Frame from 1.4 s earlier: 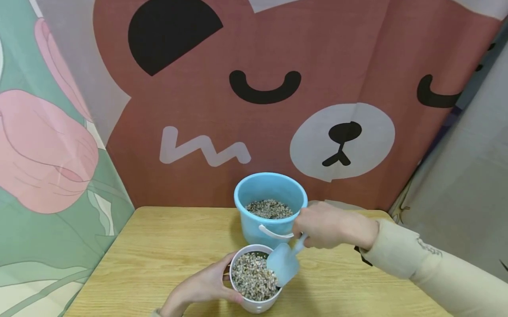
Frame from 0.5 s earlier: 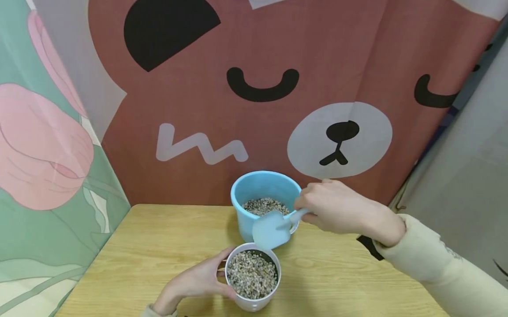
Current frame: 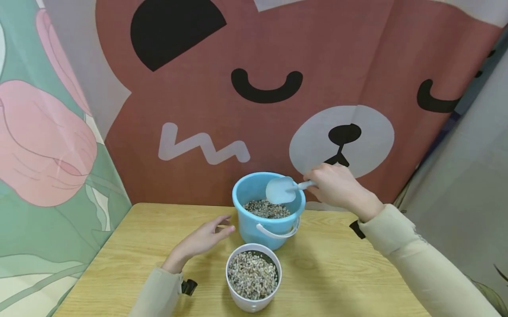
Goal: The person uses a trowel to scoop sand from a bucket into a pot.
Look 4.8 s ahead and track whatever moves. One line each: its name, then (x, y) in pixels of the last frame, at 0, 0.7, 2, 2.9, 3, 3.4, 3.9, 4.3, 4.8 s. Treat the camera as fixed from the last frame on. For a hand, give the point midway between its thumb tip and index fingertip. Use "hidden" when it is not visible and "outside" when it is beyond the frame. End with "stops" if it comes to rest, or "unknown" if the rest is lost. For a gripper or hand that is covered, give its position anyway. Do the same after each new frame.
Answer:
light blue plastic trowel: (290, 188) (284, 199) (281, 209) (265, 206) (265, 205) (272, 200) (276, 198) (281, 197) (285, 203)
left hand: (235, 222) (241, 189) (240, 190) (240, 188) (240, 188) (240, 187) (240, 187) (231, 204) (239, 253)
right hand: (312, 190) (300, 194) (292, 200) (277, 206) (278, 205) (290, 202) (292, 202) (296, 202) (303, 210)

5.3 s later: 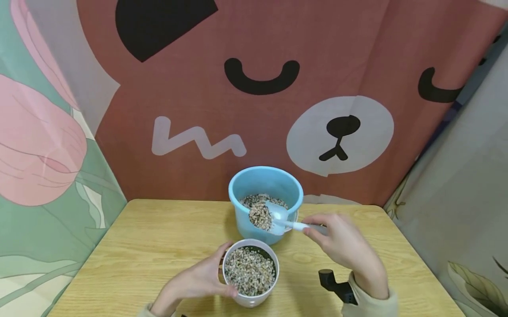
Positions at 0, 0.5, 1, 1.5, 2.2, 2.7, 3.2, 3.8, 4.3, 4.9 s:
light blue plastic trowel: (283, 222) (273, 246) (270, 255) (267, 258) (263, 258) (263, 252) (267, 251) (272, 259) (276, 257) (282, 198)
left hand: (239, 266) (241, 269) (241, 269) (241, 270) (241, 270) (242, 269) (241, 269) (242, 269) (241, 269) (232, 240)
right hand: (304, 229) (294, 248) (288, 256) (282, 261) (279, 262) (281, 254) (284, 248) (296, 261) (301, 259) (303, 207)

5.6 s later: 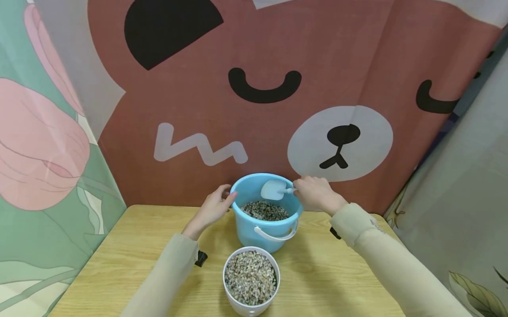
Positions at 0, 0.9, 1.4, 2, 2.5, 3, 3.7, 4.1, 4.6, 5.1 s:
light blue plastic trowel: (281, 191) (274, 199) (274, 209) (263, 211) (273, 198) (278, 196) (278, 228) (276, 255) (267, 265) (265, 269)
left hand: (236, 190) (238, 189) (237, 188) (237, 188) (237, 187) (236, 187) (235, 245) (239, 269) (240, 275) (241, 275)
right hand: (298, 195) (287, 194) (287, 203) (274, 208) (291, 199) (299, 199) (301, 231) (299, 257) (288, 267) (285, 273)

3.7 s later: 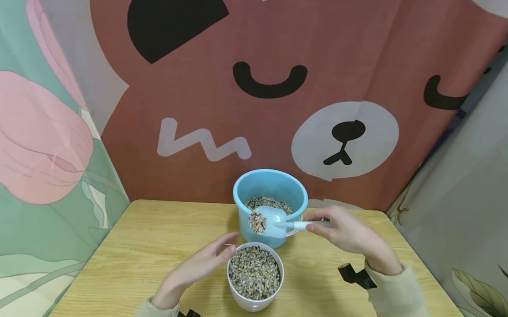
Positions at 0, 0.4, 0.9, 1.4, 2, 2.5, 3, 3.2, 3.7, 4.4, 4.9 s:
light blue plastic trowel: (283, 225) (280, 251) (271, 262) (270, 265) (270, 266) (272, 267) (276, 269) (277, 270) (280, 261) (287, 233) (298, 202)
left hand: (239, 241) (243, 265) (244, 271) (246, 271) (246, 271) (244, 270) (245, 270) (245, 269) (245, 269) (245, 270) (239, 239)
right hand: (307, 228) (304, 254) (293, 264) (289, 270) (291, 269) (294, 267) (298, 267) (300, 267) (304, 260) (310, 242) (318, 213)

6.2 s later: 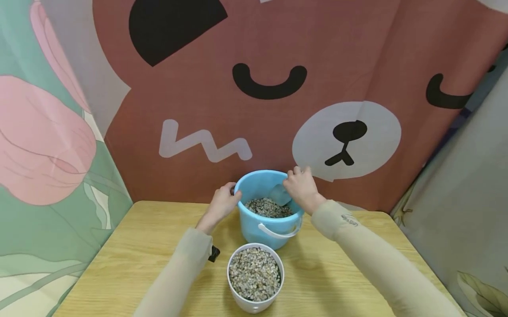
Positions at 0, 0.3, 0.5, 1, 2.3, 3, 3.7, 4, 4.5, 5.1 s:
light blue plastic trowel: (283, 193) (283, 203) (276, 207) (272, 208) (281, 195) (293, 220) (288, 253) (279, 260) (276, 265) (286, 260)
left hand: (241, 188) (241, 187) (241, 188) (241, 188) (241, 189) (241, 252) (246, 272) stops
right hand: (295, 189) (294, 195) (290, 201) (285, 206) (299, 198) (319, 227) (312, 258) (302, 262) (298, 266) (312, 263)

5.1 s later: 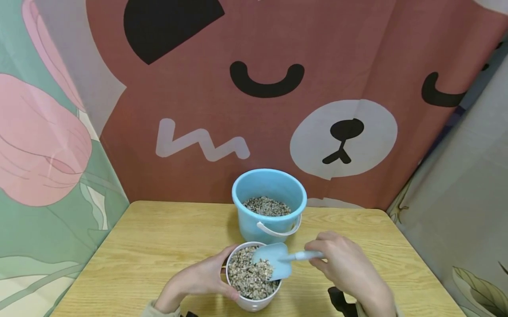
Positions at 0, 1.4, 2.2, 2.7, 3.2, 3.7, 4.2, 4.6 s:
light blue plastic trowel: (285, 259) (289, 242) (284, 216) (293, 197) (284, 192) (282, 190) (275, 194) (279, 205)
left hand: (245, 270) (244, 269) (243, 269) (239, 233) (235, 188) (240, 190) stops
right hand: (311, 261) (313, 244) (308, 226) (314, 207) (303, 193) (295, 182) (285, 187) (288, 197)

